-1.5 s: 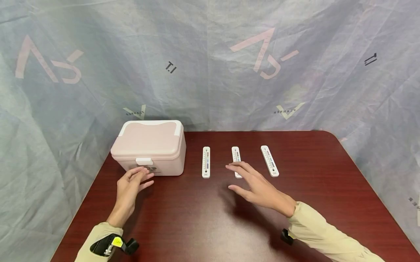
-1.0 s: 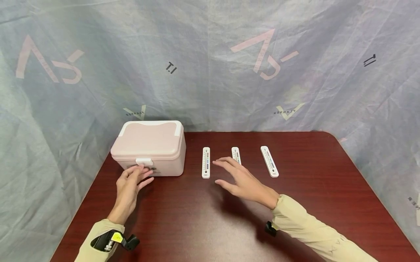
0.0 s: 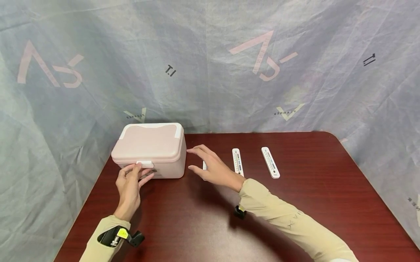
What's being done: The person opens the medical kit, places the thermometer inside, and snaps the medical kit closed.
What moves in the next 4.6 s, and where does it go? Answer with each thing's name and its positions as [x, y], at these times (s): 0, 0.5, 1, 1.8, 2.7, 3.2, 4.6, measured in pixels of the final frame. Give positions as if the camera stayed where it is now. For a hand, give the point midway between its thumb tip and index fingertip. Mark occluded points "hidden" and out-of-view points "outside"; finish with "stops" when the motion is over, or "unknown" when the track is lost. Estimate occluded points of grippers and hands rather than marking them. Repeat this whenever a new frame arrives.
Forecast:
right hand: [188, 159] [175, 153] [172, 155] stops

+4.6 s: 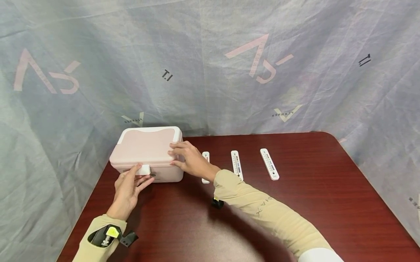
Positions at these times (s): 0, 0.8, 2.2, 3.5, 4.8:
left hand: [140, 166] [139, 168] [138, 176] [142, 177] [129, 171]

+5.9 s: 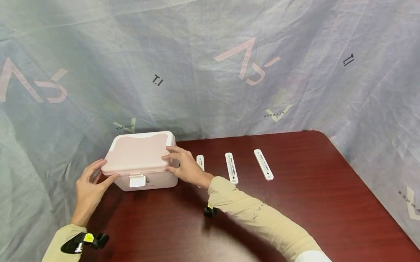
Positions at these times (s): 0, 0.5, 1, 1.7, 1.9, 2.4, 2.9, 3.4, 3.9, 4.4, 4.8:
left hand: [111, 169] [111, 169] [111, 168] [108, 166] [107, 165] [106, 162] [103, 160] [103, 155] [102, 151] [100, 144] [99, 140]
right hand: [164, 164] [163, 163] [162, 163] [162, 161] [161, 161] [161, 159] [161, 155] [160, 152] [159, 147] [159, 140] [157, 137]

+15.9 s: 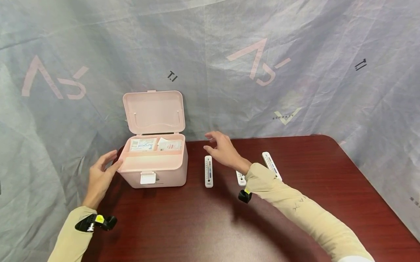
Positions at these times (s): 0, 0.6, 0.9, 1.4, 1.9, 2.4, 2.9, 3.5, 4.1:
right hand: [205, 141] [208, 145] [209, 147] [209, 151] [210, 155] [211, 159] [210, 163] [210, 169] [210, 174]

